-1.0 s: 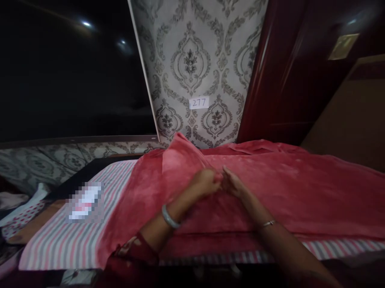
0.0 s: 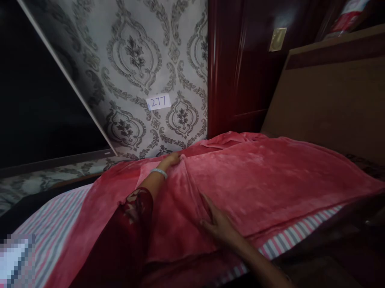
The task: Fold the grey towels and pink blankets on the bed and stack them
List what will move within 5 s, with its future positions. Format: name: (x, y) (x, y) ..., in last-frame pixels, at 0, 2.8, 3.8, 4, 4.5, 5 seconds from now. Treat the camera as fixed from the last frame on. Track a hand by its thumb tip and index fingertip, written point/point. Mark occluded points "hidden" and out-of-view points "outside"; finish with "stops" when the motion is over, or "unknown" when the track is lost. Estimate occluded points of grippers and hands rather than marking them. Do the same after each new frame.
pink fleece blanket: (232, 192) (234, 198) (197, 199) (182, 203) (160, 222) (189, 216)
right hand: (202, 221)/(200, 193) (203, 195)/(198, 185) (167, 170)/(166, 166) (161, 155)/(163, 152) (114, 186)/(114, 181) (150, 166)/(150, 165)

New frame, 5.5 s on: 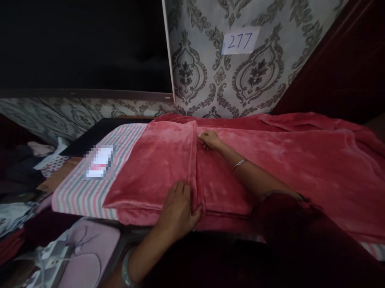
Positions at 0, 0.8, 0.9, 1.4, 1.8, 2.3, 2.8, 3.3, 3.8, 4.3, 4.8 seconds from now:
pink fleece blanket: (232, 172) (241, 172) (241, 172) (233, 173) (230, 170) (225, 168) (220, 167) (225, 169) (232, 172) (235, 173) (238, 171)
left hand: (195, 204)/(192, 196) (198, 209)/(199, 199) (191, 207)/(197, 198) (186, 204)/(195, 196) (184, 206)/(196, 197) (187, 209)/(196, 199) (161, 129)/(161, 125) (163, 133)/(158, 127) (165, 132)/(159, 127) (169, 135)/(164, 128) (167, 140)/(163, 131)
right hand: (199, 137)/(201, 141) (197, 170)/(199, 156) (195, 161)/(198, 150) (191, 130)/(198, 124) (194, 131)/(197, 124) (193, 127)/(193, 128) (192, 127)/(192, 131) (195, 129)/(195, 133) (197, 131)/(197, 134) (188, 141)/(195, 132) (191, 144)/(196, 137)

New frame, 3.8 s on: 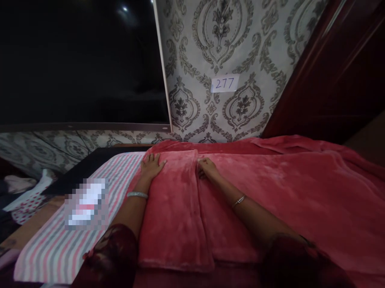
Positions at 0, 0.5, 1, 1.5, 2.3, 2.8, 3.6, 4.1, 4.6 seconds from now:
pink fleece blanket: (241, 204) (243, 204) (247, 202) (245, 202) (246, 201) (231, 185) (244, 186) hidden hidden
left hand: (165, 160)/(159, 155) (169, 164)/(164, 157) (168, 169)/(163, 160) (168, 187)/(163, 172) (197, 170)/(193, 159) (233, 168)/(232, 156) (267, 176)/(263, 164) (265, 178)/(263, 165) (264, 181)/(262, 168)
right hand: (198, 159)/(198, 161) (189, 170)/(195, 159) (192, 173)/(197, 164) (194, 191)/(197, 171) (240, 205)/(235, 188) outside outside unknown

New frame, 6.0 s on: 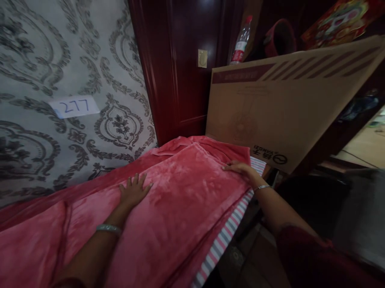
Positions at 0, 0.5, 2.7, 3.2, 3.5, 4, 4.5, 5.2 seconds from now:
pink fleece blanket: (140, 222) (122, 233) (87, 282) (84, 267) (77, 284) outside outside outside
left hand: (150, 183)/(144, 174) (170, 232)/(172, 209) (103, 189)/(93, 183) (99, 192)/(99, 188) (103, 191)/(96, 184) (135, 213)/(131, 194) (142, 227)/(140, 205) (144, 217)/(142, 198)

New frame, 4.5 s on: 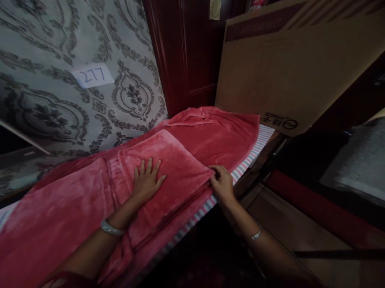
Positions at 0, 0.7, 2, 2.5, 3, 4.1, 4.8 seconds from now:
pink fleece blanket: (123, 200) (123, 200) (132, 189) (134, 194) (136, 199) (129, 204) (129, 204)
left hand: (163, 175)/(159, 161) (163, 168)/(160, 156) (165, 134)/(165, 139) unknown
right hand: (212, 175)/(207, 168) (207, 181)/(203, 166) (210, 185)/(204, 175) (196, 184)/(189, 176) (161, 233)/(147, 216) (130, 203)/(127, 192) (122, 171)/(120, 162)

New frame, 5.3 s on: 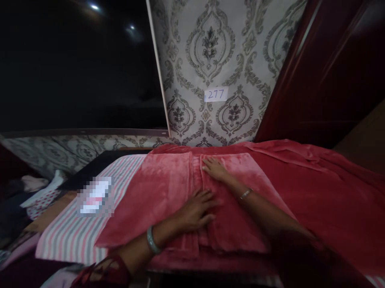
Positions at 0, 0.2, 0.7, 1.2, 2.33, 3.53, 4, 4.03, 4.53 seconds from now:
pink fleece blanket: (199, 196) (199, 196) (199, 196) (200, 199) (198, 198) (219, 194) (223, 195) (224, 195) (225, 182)
left hand: (216, 220)/(220, 204) (176, 191)/(180, 182) (136, 205)/(131, 191) (126, 212)/(125, 217) (143, 163)/(144, 172) (241, 148)/(237, 149) (245, 151)/(239, 147) (245, 151)/(240, 147) unknown
right hand: (203, 167)/(202, 160) (200, 188)/(198, 174) (200, 203)/(198, 188) (200, 203)/(197, 188) (147, 218)/(143, 186) (297, 221)/(291, 203) (294, 230)/(293, 209) (293, 229)/(292, 209) (311, 226)/(303, 197)

